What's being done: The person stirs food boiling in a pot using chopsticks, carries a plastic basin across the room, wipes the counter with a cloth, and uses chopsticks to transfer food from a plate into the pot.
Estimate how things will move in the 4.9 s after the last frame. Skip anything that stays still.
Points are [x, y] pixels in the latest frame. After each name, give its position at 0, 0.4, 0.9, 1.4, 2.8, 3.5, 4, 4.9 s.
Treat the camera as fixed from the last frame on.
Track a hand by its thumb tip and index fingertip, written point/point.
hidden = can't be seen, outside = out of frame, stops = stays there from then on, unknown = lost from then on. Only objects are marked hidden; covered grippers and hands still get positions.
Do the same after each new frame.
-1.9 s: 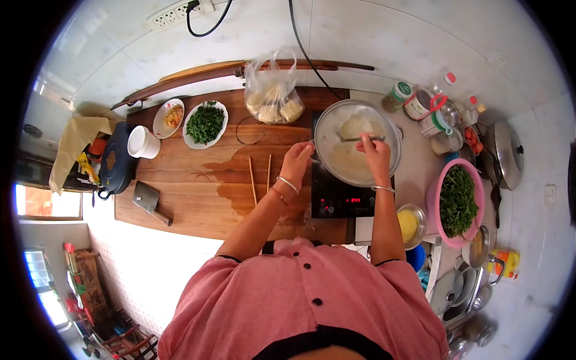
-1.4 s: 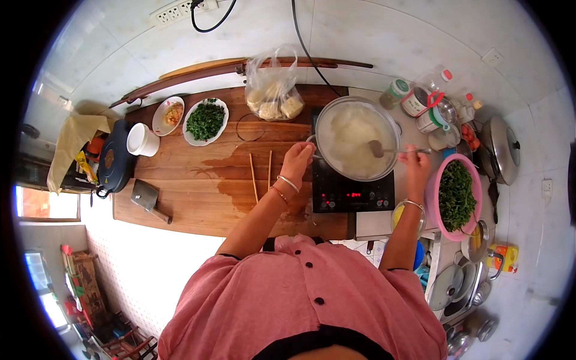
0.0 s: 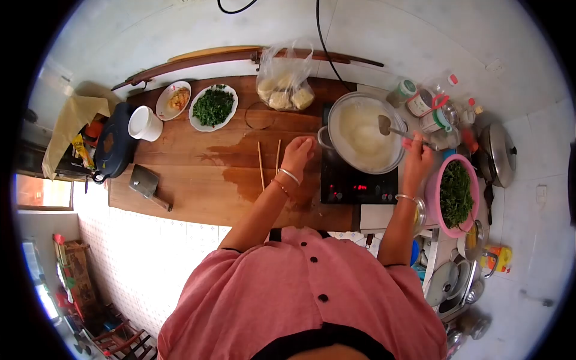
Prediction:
metal ladle: [405, 135] [364, 143] [273, 169] [243, 172] [193, 165] [188, 171] stops
pair of long wooden chopsticks: [269, 164] [269, 164] [269, 164] [269, 164] [198, 171] stops
left hand: [310, 140]/[313, 140] [272, 132]/[276, 131] [236, 147]/[240, 145] [223, 169]/[225, 168] [187, 161]/[185, 151] [336, 234]/[350, 231] [387, 350]/[388, 349] [415, 357]/[421, 350]
right hand: [417, 137]/[413, 136] [375, 148]/[370, 145] [267, 174]/[259, 165] [227, 190]/[221, 184] [198, 167]/[203, 156] [365, 267]/[372, 252] outside/[391, 359] outside

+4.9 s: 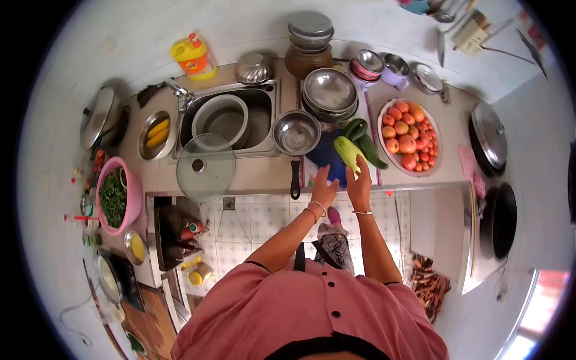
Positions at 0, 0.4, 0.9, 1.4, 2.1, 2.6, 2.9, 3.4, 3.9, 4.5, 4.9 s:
blue cloth: [328, 157] [331, 153] [365, 133] [351, 122] [183, 311] [175, 347] [157, 353] [157, 346] [142, 334] [134, 311] [143, 318]
pale green gourd: [349, 154] [345, 147] [352, 147] [359, 147] stops
left hand: [337, 181]/[327, 166] [338, 163]/[330, 150] [357, 131]/[353, 126] [341, 135]/[349, 124] [182, 351]/[175, 334] outside/[175, 358] outside [162, 351]/[157, 350] [138, 335]/[134, 332] [134, 312]/[129, 306] [145, 326]/[142, 321]
right hand: [348, 167]/[359, 155] [349, 156]/[350, 131] [352, 139]/[353, 121] [368, 126]/[365, 108] [167, 283]/[165, 276] [156, 340]/[155, 337] [145, 345]/[146, 341] [163, 352]/[157, 351] [140, 336]/[134, 333] [137, 317]/[130, 309] [152, 330]/[142, 322]

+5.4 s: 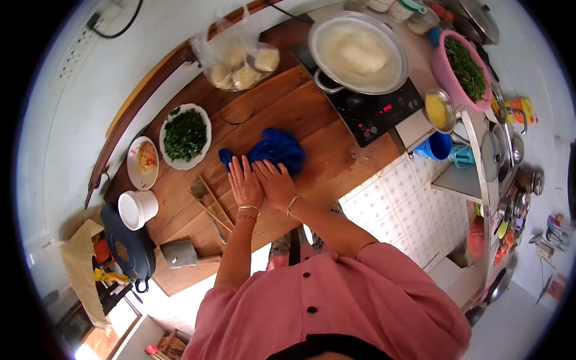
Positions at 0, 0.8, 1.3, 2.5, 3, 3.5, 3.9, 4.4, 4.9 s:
blue cloth: [270, 153] [423, 197] [310, 166] [283, 84] [263, 150] [221, 187] [264, 185] [290, 128] [343, 131]
left hand: [255, 171]/[247, 156] [423, 194]/[422, 175] [292, 159]/[284, 147] [289, 100]/[288, 78] [269, 171]/[264, 149] [232, 203]/[220, 189] [286, 202]/[270, 183] [303, 146]/[300, 125] [343, 124]/[335, 109]
right hand: [261, 181]/[256, 165] [429, 183]/[429, 175] [329, 142]/[328, 137] [292, 104]/[293, 83] [268, 173]/[265, 149] [234, 204]/[222, 190] [286, 201]/[276, 187] [312, 147]/[304, 130] [345, 131]/[349, 112]

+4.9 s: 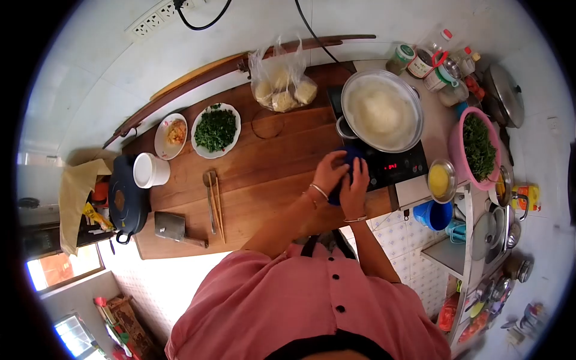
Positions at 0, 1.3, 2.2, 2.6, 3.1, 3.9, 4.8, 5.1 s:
blue cloth: [345, 173] [338, 178] [424, 145] [413, 141] [426, 103] [451, 135] [291, 172] [288, 166]
left hand: [347, 168]/[345, 153] [333, 161]/[349, 164] [452, 157]/[451, 147] [437, 153]/[430, 147] [449, 142]/[441, 136] [456, 127]/[458, 133] [276, 156]/[283, 159] [277, 149]/[274, 145]
right hand: [346, 174]/[354, 159] [334, 179]/[343, 159] [446, 149]/[444, 143] [426, 132]/[423, 125] [440, 94]/[440, 88] [466, 149]/[467, 151] [283, 152]/[284, 155] [283, 154]/[279, 148]

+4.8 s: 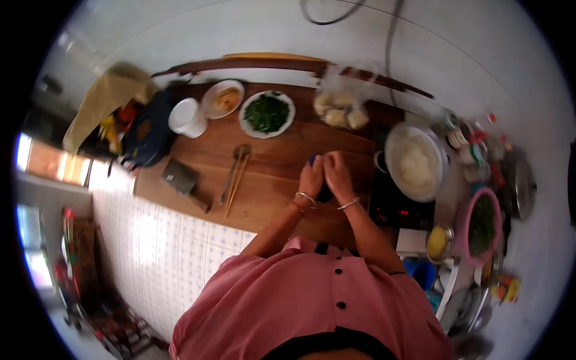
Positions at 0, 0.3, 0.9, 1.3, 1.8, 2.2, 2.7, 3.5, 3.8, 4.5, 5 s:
pair of long wooden chopsticks: [236, 182] [236, 182] [236, 182] [236, 182] [236, 182] [236, 182] [236, 182] [236, 182] [236, 182] [235, 188] [240, 194]
blue cloth: [320, 178] [317, 174] [318, 165] [318, 165] [279, 171] [254, 168] [256, 178] stops
white bowl with red pattern: [222, 99] [222, 99] [222, 99] [222, 99] [222, 99] [222, 99] [222, 99] [223, 99] [227, 103] [215, 115] [228, 123]
left hand: [320, 157]/[322, 163] [317, 153]/[315, 150] [317, 145]/[321, 141] [326, 166]/[322, 155] [303, 176]/[294, 163] [234, 166]/[234, 161] [181, 129]/[181, 126] [215, 116]/[217, 113] [218, 116]/[219, 113] [199, 137]/[204, 123] [212, 145]/[218, 129]
right hand: [329, 156]/[327, 159] [324, 158]/[321, 153] [318, 167]/[322, 157] [325, 164]/[323, 159] [288, 176]/[285, 166] [259, 158]/[259, 148] [204, 121]/[207, 118] [223, 111]/[226, 110] [234, 115]/[237, 115] [224, 180]/[222, 177] [226, 193]/[226, 191]

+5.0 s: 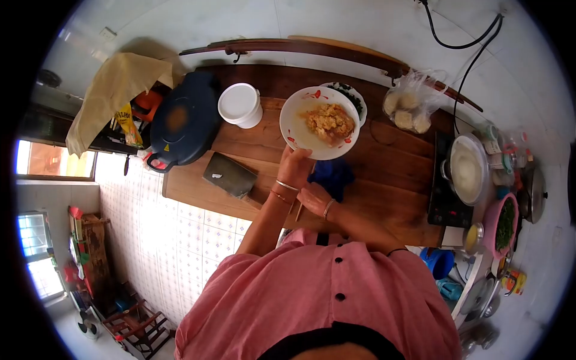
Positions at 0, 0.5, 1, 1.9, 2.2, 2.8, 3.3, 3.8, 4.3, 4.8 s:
pair of long wooden chopsticks: [304, 193] [300, 205] [295, 213] [455, 207] [476, 206] [491, 206] [491, 203] [490, 198] [491, 208] [502, 214]
white bowl with red pattern: [320, 123] [336, 122] [345, 126] [398, 132] [446, 150] [464, 156] [472, 157] [479, 159] [482, 162] [476, 163]
left hand: [309, 151]/[309, 130] [323, 147]/[325, 129] [329, 153]/[332, 133] [386, 154]/[389, 135] [443, 158]/[440, 147] [467, 153]/[461, 151] [479, 157]/[474, 149] [486, 160]/[483, 151] [490, 163]/[488, 152] [486, 158]/[482, 149]
right hand: [300, 197]/[299, 195] [295, 197]/[294, 195] [288, 202]/[290, 203] [458, 218]/[456, 210] [472, 216]/[476, 208] [487, 208]/[490, 202] [487, 206]/[489, 201] [485, 203]/[485, 200] [489, 211]/[490, 209] [501, 218]/[499, 215]

